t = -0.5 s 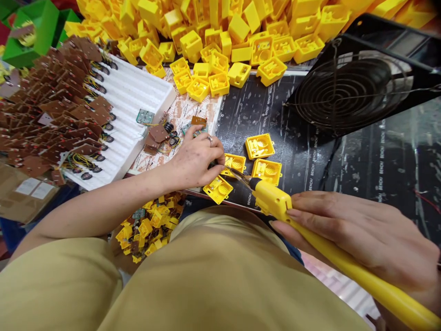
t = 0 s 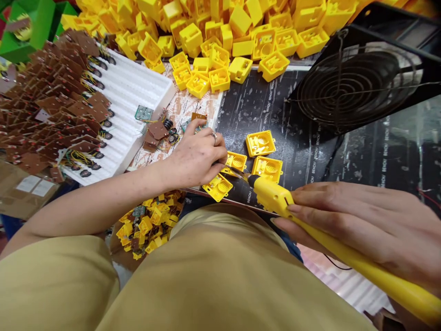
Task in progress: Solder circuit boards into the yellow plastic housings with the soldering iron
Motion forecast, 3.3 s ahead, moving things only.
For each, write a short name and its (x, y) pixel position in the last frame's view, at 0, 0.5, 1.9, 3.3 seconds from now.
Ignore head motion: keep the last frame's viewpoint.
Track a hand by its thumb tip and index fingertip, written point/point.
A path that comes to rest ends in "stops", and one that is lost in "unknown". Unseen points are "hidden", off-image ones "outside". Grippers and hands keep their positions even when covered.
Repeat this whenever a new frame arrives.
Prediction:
yellow soldering iron: hidden hidden (273, 127) (317, 188)
yellow plastic housing: (260, 143) (260, 143) (250, 149) (253, 149)
left hand: (222, 161)/(218, 165) (224, 162)/(219, 165) (205, 154)/(219, 154) (239, 147)/(233, 149)

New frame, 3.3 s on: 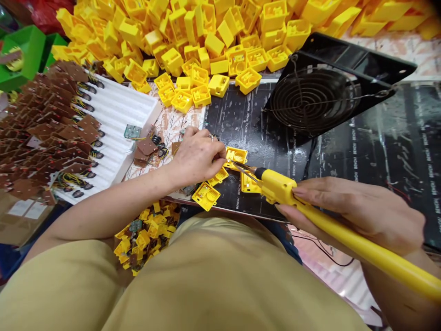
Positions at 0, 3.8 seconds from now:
yellow soldering iron: (288, 193) (331, 179)
left hand: (223, 158)/(219, 159) (198, 134)/(198, 130)
right hand: (282, 204)/(292, 202) (297, 203)/(291, 181)

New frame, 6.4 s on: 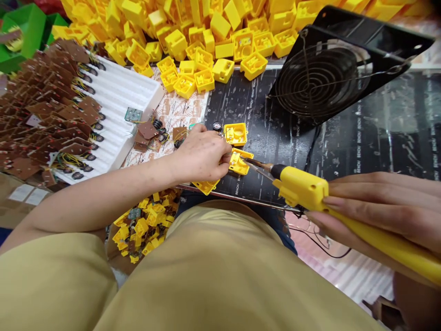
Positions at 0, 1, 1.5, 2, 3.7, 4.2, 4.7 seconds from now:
yellow soldering iron: (314, 198) (301, 197) (316, 194) hidden (325, 190) (326, 184) (301, 192)
left hand: (222, 162)/(218, 167) (223, 163)/(218, 167) (222, 164)/(218, 166) (220, 166)/(216, 169) (225, 155)/(220, 152) (230, 149)/(227, 153) (230, 150)/(224, 156)
right hand: (305, 212)/(327, 210) (298, 209)/(313, 214) (310, 211)/(324, 211) unknown

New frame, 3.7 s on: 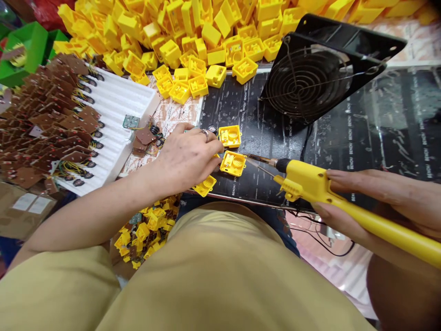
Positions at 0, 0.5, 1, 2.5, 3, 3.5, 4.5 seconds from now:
yellow soldering iron: (317, 188) (318, 182) (294, 191) hidden hidden (255, 134) (242, 152)
green circuit board with wires: hidden (197, 127) (196, 129) hidden (181, 145) stops
left hand: (221, 157)/(216, 154) (226, 151)/(223, 155) (225, 152)/(221, 157) (215, 132)/(214, 127) (175, 154)/(184, 138) (152, 134)/(161, 121) (161, 145)/(159, 107)
right hand: (306, 201)/(318, 170) (312, 200)/(335, 169) (292, 202)/(301, 200) unknown

